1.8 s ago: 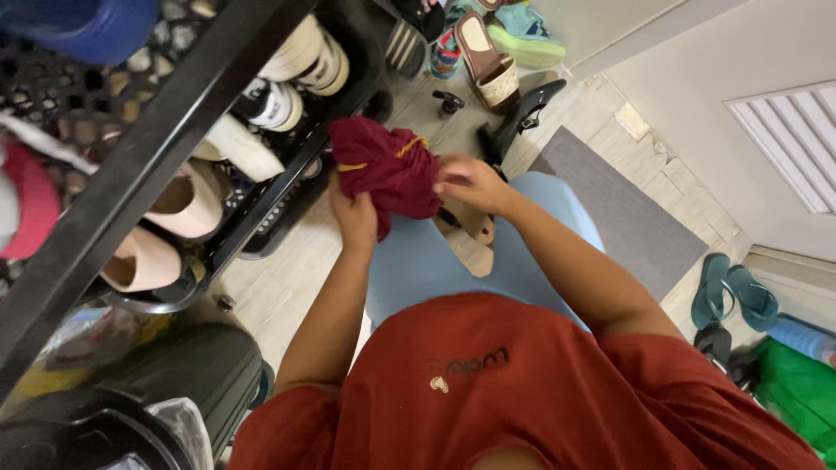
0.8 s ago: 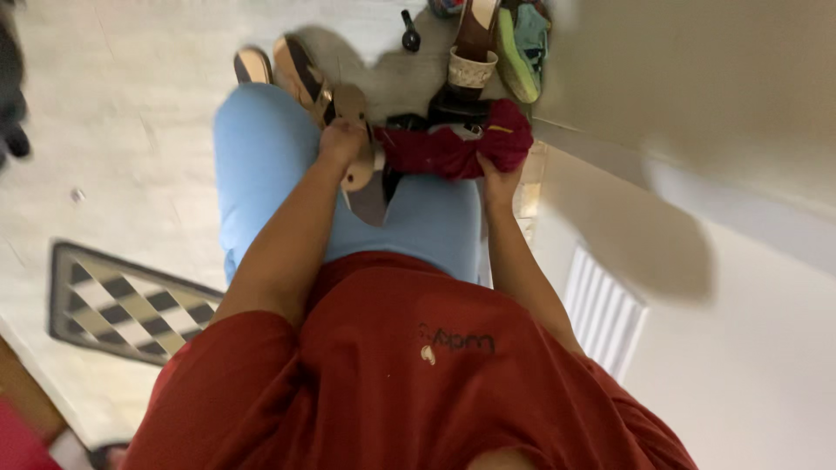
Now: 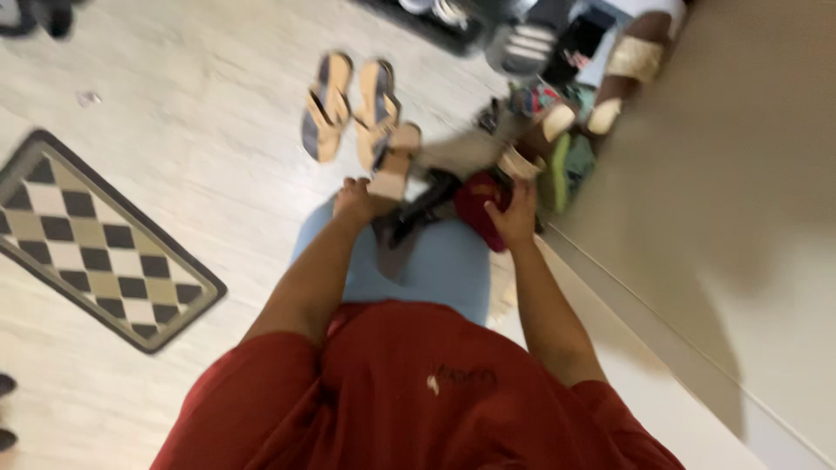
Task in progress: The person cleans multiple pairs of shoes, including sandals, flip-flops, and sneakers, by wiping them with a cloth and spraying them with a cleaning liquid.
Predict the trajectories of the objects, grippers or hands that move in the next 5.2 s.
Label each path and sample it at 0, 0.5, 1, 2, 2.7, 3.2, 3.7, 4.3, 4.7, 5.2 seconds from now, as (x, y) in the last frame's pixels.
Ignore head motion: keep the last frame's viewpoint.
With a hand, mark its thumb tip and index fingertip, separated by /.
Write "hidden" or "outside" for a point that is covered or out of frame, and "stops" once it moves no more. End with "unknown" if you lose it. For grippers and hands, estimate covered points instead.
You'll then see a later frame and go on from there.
maroon cloth with yellow trim: (481, 206) (509, 213) (509, 213) (509, 213) (509, 213) (509, 213) (510, 215) (474, 129) (441, 101) (405, 134)
small dark spray bottle: (489, 117) (496, 102) (487, 105) (461, 149) (514, 134) (522, 126) (506, 149) stops
tan and brown flip-flop: (327, 107) (348, 88) (346, 90) (358, 121) (417, 122) (449, 134) (444, 134) (400, 148) (306, 174) (310, 150)
tan and brown flip-flop: (375, 111) (375, 111) (390, 101) (388, 88) (424, 90) (430, 112) (420, 113) (401, 117) (286, 133) (320, 87)
left hand: (378, 201)/(366, 180) (375, 139)/(373, 109) (377, 133)/(381, 117) (418, 135)/(411, 132) (426, 103)/(428, 101) (424, 126)/(432, 134) (423, 129)/(425, 132) (447, 141)/(451, 136) (397, 148)/(409, 158) (422, 144)/(422, 166)
right hand: (488, 205)/(517, 174) (487, 119)/(510, 90) (485, 115)/(492, 104) (438, 139)/(453, 143) (501, 126)/(512, 119) (516, 127)/(528, 109) (484, 211)/(503, 188) (467, 176)/(486, 139) (440, 70)/(455, 38) (443, 107)/(450, 57)

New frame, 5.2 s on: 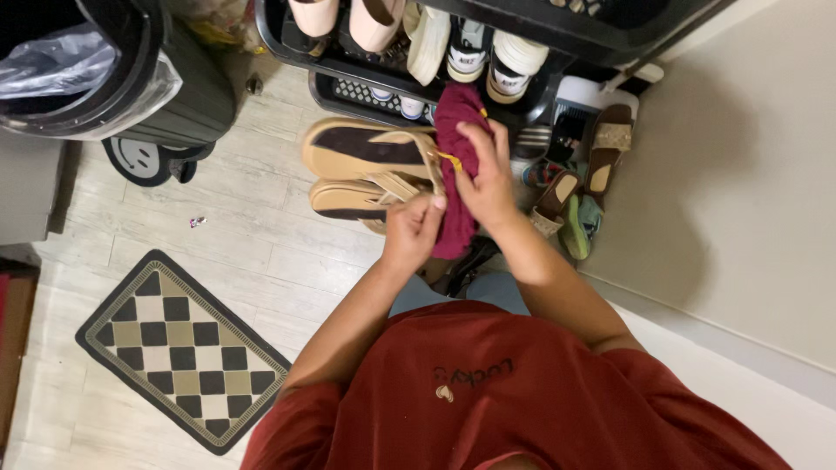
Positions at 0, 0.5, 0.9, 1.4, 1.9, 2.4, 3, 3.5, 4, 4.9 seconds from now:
maroon cloth with yellow trim: (457, 163) (437, 201) (397, 173) stops
tan and brown flip-flop: (366, 200) (334, 206) (356, 176) (347, 142) (375, 106) (436, 60) hidden hidden hidden hidden
tan and brown flip-flop: (375, 149) (326, 170) (393, 163) (429, 79) (474, 49) (474, 49) hidden hidden hidden hidden
black beaded flip-flop with tan sole: (430, 250) (430, 250) (430, 250) (430, 250) (430, 250) (430, 250) (430, 250) (430, 250) (418, 241) (430, 204)
left hand: (443, 197)/(445, 216) (344, 184)/(366, 185) (365, 173)/(377, 153) (369, 160)/(365, 134) (407, 141)/(391, 103) (451, 114)/(441, 72) (393, 218)/(393, 211) (391, 265)/(385, 253) (385, 282)/(383, 274) (408, 230)/(411, 225)
right hand: (458, 163)/(463, 124) (462, 154)/(467, 126) (421, 226)/(426, 176) (457, 135)/(471, 108) (447, 133)/(464, 100) (446, 107)/(445, 78) (448, 232)/(449, 220) (440, 269)/(439, 254) (407, 261)/(407, 252) (455, 238)/(454, 231)

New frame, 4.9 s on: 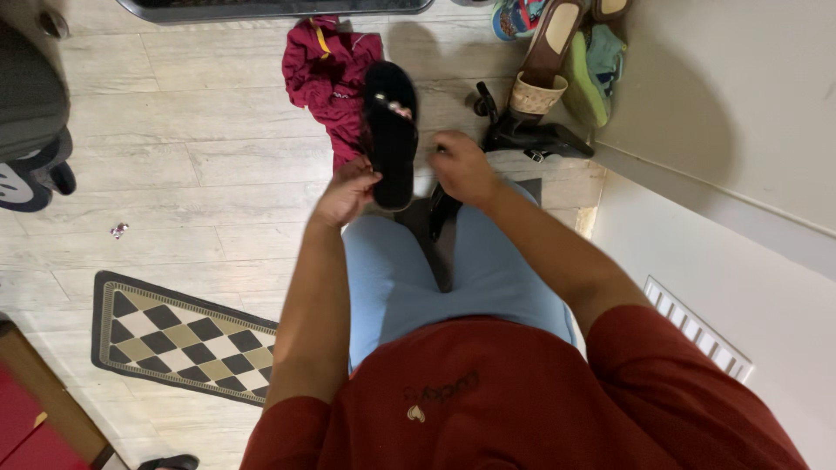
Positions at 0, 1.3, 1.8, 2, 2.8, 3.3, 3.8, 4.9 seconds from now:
small dark spray bottle: (482, 101) (438, 127) (522, 24) outside (472, 148) (428, 173) (417, 171) (416, 135)
black beaded flip-flop with tan sole: (391, 133) (397, 95) (422, 104) (423, 107) (406, 67) stops
black beaded flip-flop with tan sole: hidden hidden hidden hidden (452, 100) (379, 145) (388, 152) (329, 189)
left hand: (377, 176)/(381, 164) (382, 147)/(383, 128) (403, 149)/(401, 133) (407, 143)/(403, 135) (458, 125)/(453, 91) (366, 156)/(365, 143) (373, 163)/(374, 146) (326, 203)/(318, 192)
right hand: (439, 166)/(434, 161) (421, 139)/(427, 123) (499, 33)/(509, 17) outside (453, 100)/(453, 102) (422, 178)/(423, 161) (405, 180)/(416, 167) (416, 139)/(412, 119)

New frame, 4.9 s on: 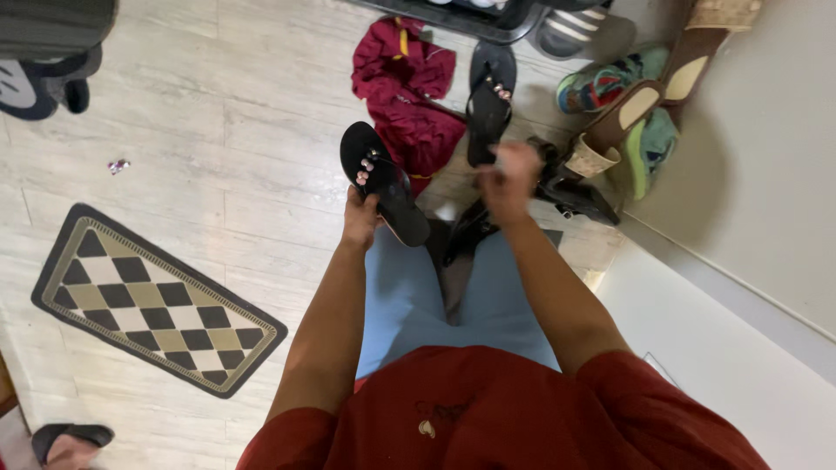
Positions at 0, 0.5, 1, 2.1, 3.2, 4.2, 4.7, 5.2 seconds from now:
maroon cloth with yellow trim: (408, 99) (421, 108) (410, 119) (449, 144) (463, 197) (445, 115) stops
small dark spray bottle: (503, 167) (554, 149) stops
black beaded flip-flop with tan sole: (490, 102) (490, 102) (490, 102) (490, 102) (427, 179) (404, 163) outside outside
black beaded flip-flop with tan sole: (383, 183) (365, 179) (385, 150) (375, 182) (386, 206) (298, 159) (293, 121) outside
left hand: (376, 195)/(370, 182) (361, 194)/(352, 174) (397, 172)/(385, 144) (358, 183)/(361, 171) (360, 203)/(372, 200) (261, 172)/(271, 150) (247, 134)/(270, 95) (320, 13)/outside
right hand: (490, 167)/(496, 148) (435, 181)/(443, 174) (416, 170)/(403, 146) (465, 117)/(467, 88) (446, 201)/(424, 179) (453, 151)/(437, 139) (538, 40)/(541, 3) outside

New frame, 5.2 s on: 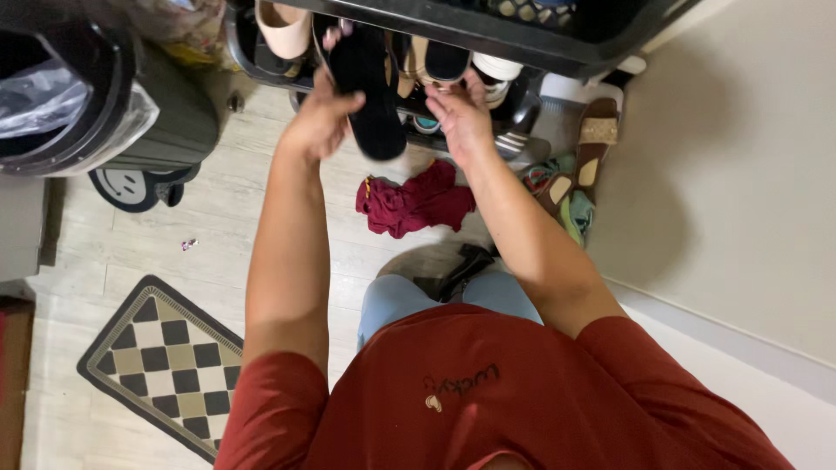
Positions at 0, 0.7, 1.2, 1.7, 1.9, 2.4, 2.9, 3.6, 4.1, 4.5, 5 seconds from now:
small dark spray bottle: (511, 229) (511, 229) (511, 229) (511, 229) (511, 229) (511, 229) (511, 229) (517, 236) (503, 245) (476, 291) (493, 286)
black beaded flip-flop with tan sole: (447, 57) (430, 70) (418, 78) hidden hidden hidden hidden hidden hidden hidden hidden
black beaded flip-flop with tan sole: (364, 89) (412, 57) (378, 75) hidden hidden hidden hidden hidden hidden hidden hidden
glossy black pointed heeled shoe: (458, 272) (458, 272) (458, 272) (480, 277) (480, 288) (479, 286) (448, 260) (449, 239) (454, 237) (455, 237) (481, 253)
left hand: (364, 97)/(350, 49) (412, 64)/(400, 26) (488, 262)/(500, 241) (456, 290)/(456, 270) (460, 300)/(457, 282) (454, 307)/(447, 309) (465, 278)/(444, 272) (446, 259)/(437, 251) (446, 257)/(437, 252) (449, 258)/(437, 246) (466, 274)/(455, 265)
right hand: (444, 95)/(462, 63) (496, 243)/(502, 232) (527, 288)/(547, 270) (513, 284)/(503, 264) (504, 278)/(486, 257) (500, 272)/(499, 257) (484, 289)/(486, 287) (514, 235)/(557, 221) (508, 230)/(510, 225) (481, 289)/(479, 277) (494, 280)/(499, 274)

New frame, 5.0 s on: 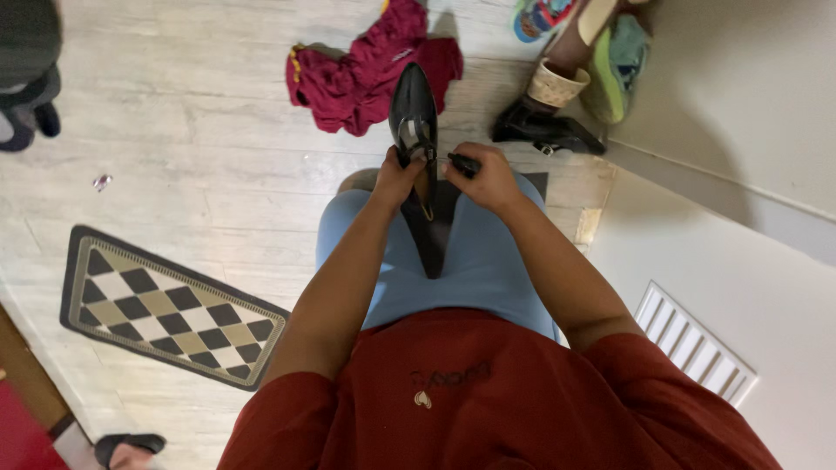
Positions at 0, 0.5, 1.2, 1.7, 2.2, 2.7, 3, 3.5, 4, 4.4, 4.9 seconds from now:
maroon cloth with yellow trim: (374, 73) (374, 73) (374, 73) (374, 73) (374, 73) (374, 73) (374, 73) (374, 73) (378, 86) (358, 98) (357, 100)
small dark spray bottle: (464, 164) (555, 157) (532, 160) (479, 150) (454, 164) (515, 105) (516, 103) (515, 110) stops
glossy black pointed heeled shoe: (415, 136) (443, 144) (442, 134) (433, 134) stops
glossy black pointed heeled shoe: (549, 131) (546, 134) (531, 148) (454, 142) (414, 132) (393, 143) (369, 158) (356, 147) (326, 134) (312, 94) (332, 108)
left hand: (422, 159)/(411, 148) (432, 158)/(422, 152) (431, 140)/(419, 123) (431, 175)/(434, 156) (406, 173)/(401, 152) (391, 171)/(385, 161) (374, 182)/(370, 178) (361, 171)/(354, 166) (328, 166)/(327, 156) (326, 148)/(323, 134) (342, 163)/(322, 149)
right hand: (446, 168)/(452, 156) (549, 161)/(555, 154) (523, 168)/(532, 144) (456, 168)/(458, 152) (436, 177)/(445, 157) (495, 102)/(504, 87) (501, 104)/(513, 82) (477, 111)/(496, 85) (404, 103)/(402, 91) (355, 180)/(335, 156) (369, 176)/(354, 165)

